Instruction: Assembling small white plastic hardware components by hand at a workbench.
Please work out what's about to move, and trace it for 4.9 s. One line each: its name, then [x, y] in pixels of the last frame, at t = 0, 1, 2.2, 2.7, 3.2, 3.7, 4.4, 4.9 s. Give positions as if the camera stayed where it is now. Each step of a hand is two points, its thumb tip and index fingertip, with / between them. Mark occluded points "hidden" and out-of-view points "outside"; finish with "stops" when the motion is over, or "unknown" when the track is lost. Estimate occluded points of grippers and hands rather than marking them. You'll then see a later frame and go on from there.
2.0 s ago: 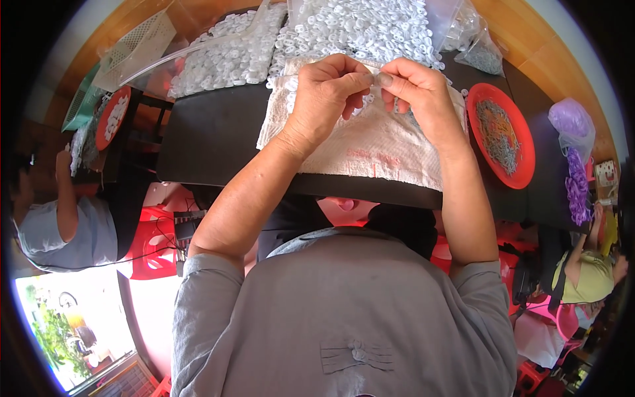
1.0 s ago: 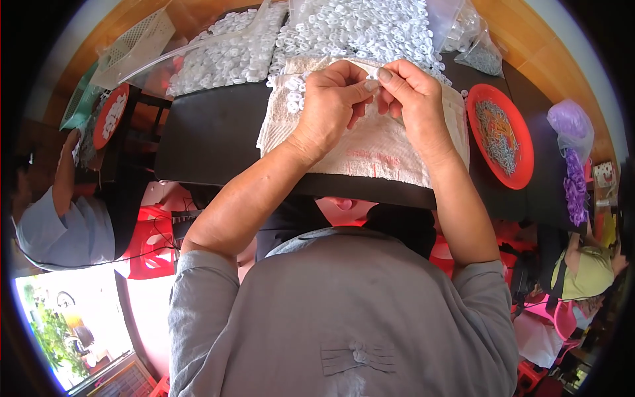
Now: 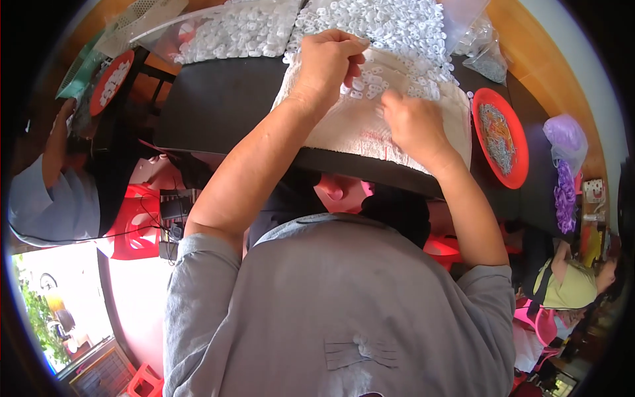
small white plastic two-hole piece: hidden hidden [407, 69] [399, 70] [397, 88] [394, 105] stops
thin metal pin: hidden hidden hidden hidden hidden [400, 71] [402, 79] [398, 84]
left hand: [365, 43]/[362, 50] [379, 51]/[377, 55] [396, 72]/[397, 80] [391, 73]/[391, 79] [387, 65]/[384, 72] [392, 71]/[389, 76] [398, 78]/[392, 82] [396, 84]/[390, 85]
right hand: [386, 111]/[390, 110] [390, 107]/[393, 108] [411, 65]/[411, 80] [402, 65]/[397, 74] [408, 66]/[403, 73] [406, 82]/[403, 77] stops

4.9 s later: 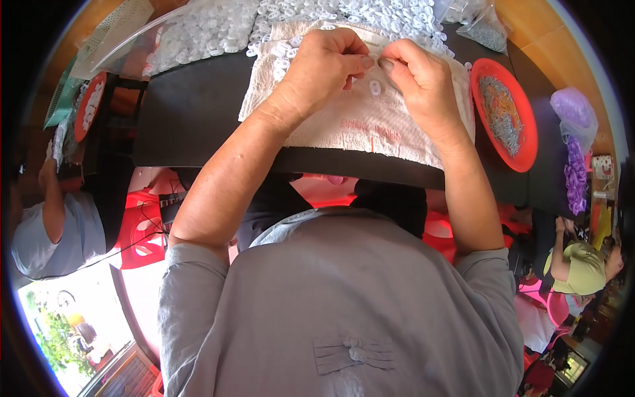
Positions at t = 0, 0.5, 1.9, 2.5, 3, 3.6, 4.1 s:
small white plastic two-hole piece: [375, 87] [375, 87] [369, 106] [384, 26] [386, 30] stops
thin metal pin: [377, 62] [376, 54] hidden [372, 36] stops
left hand: [374, 62]/[368, 63] [372, 58]/[368, 62] [366, 43]/[366, 50] [363, 39]/[362, 45] stops
right hand: [392, 61]/[387, 55] [385, 56]/[382, 54] [375, 102]/[382, 97] [390, 24]/[381, 25] [392, 29]/[385, 27] stops

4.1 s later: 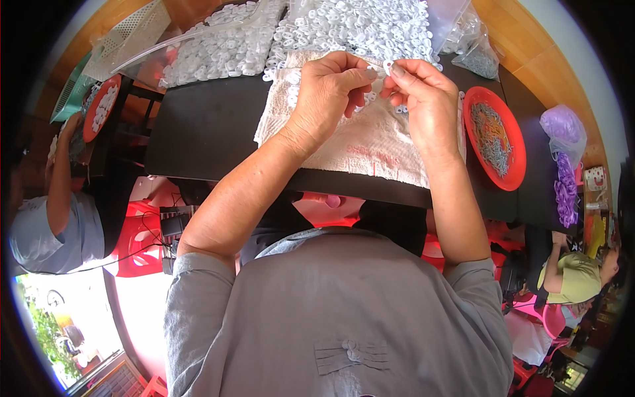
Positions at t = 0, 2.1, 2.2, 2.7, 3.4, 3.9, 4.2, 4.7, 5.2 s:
small white plastic two-hole piece: [389, 67] [387, 78] [387, 79] [385, 80] [386, 86] [384, 90] [383, 90] [378, 93] [384, 85]
left hand: [371, 72]/[369, 77] [387, 86]/[391, 70] [386, 85]/[389, 71] [378, 80]/[375, 82] [389, 92]/[382, 84] [392, 100]/[378, 90] [393, 105]/[382, 87] [381, 108]/[368, 90] [390, 100]/[382, 78]
right hand: [397, 68]/[389, 64] [398, 73]/[387, 83] [397, 75]/[386, 87] [392, 75]/[387, 90] [392, 82]/[380, 97] [393, 84]/[386, 98] [392, 79]/[379, 88] [387, 82]/[378, 93] [393, 75]/[384, 89]

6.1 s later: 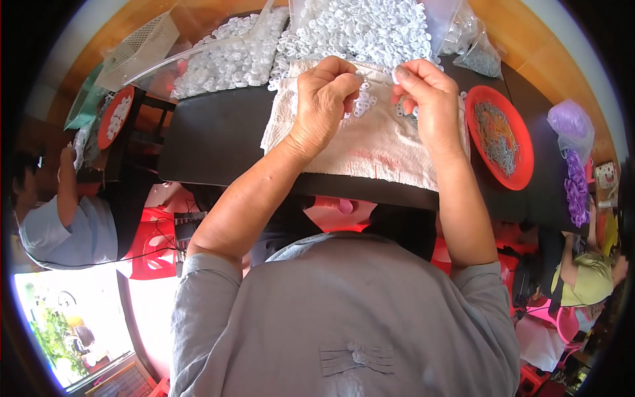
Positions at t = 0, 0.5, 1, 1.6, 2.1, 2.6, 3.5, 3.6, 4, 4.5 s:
small white plastic two-hole piece: [396, 75] [376, 77] [369, 79] [370, 77] [386, 71] [374, 79] [378, 69] [381, 72] [383, 84] [383, 83]
left hand: [357, 78]/[359, 84] [370, 80]/[368, 83] [365, 73]/[365, 79] [366, 79]/[363, 85] [367, 74]/[365, 81] [368, 79]/[368, 86] [370, 74]/[367, 83] [377, 78]/[371, 81] [388, 96]/[382, 77] [391, 96]/[386, 76]
right hand: [399, 70]/[394, 72] [385, 75]/[381, 72] [376, 84]/[377, 81] [377, 78]/[372, 77] [391, 73]/[381, 61] [382, 79]/[370, 67] [387, 71]/[376, 70] [393, 70]/[382, 70] [393, 76]/[382, 85] [395, 75]/[384, 87]

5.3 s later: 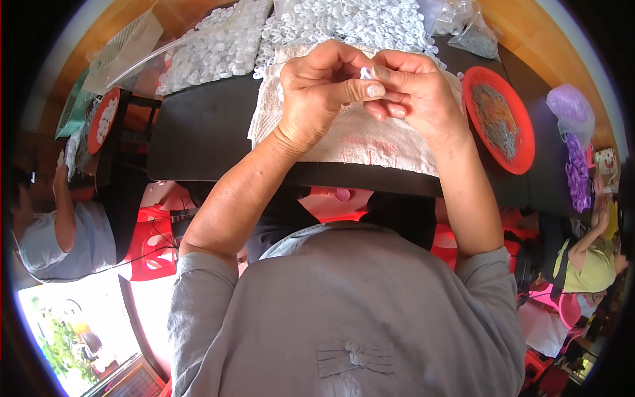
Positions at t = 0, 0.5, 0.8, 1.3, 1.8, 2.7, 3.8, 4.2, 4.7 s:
small white plastic two-hole piece: [366, 73] [365, 72] [366, 79] [367, 73] [356, 62] [372, 76] hidden hidden hidden
left hand: [379, 85]/[367, 73] [379, 88]/[362, 70] [385, 103]/[367, 79] [381, 90]/[366, 73] [373, 79]/[350, 57] [391, 94]/[370, 69] outside [361, 89]/[369, 80] [418, 111]/[421, 97]
right hand: [381, 63]/[368, 78] [375, 64]/[364, 80] [376, 67]/[369, 81] [378, 61]/[368, 76] [395, 43]/[382, 60] [385, 66]/[378, 79] [418, 37]/[403, 46] outside [516, 371]/[504, 382]

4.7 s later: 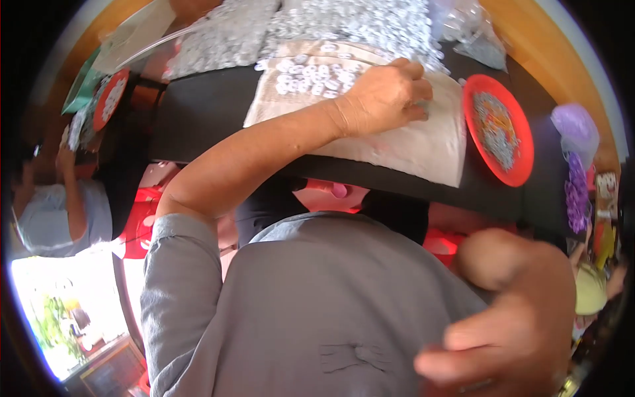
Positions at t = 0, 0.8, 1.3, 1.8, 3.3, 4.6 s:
small white plastic two-hole piece: hidden hidden [391, 49] [381, 50] [378, 54] [374, 57]
left hand: [417, 115]/[422, 101] [413, 87]/[416, 87] [380, 42]/[386, 49] [371, 46]/[378, 51] [371, 56]/[372, 60] [364, 57]/[366, 61]
right hand: [483, 386]/[468, 395] [464, 14]/[455, 21] [399, 62]/[394, 48] [393, 53]/[393, 46] [385, 55]/[384, 52] [385, 62]/[384, 59]

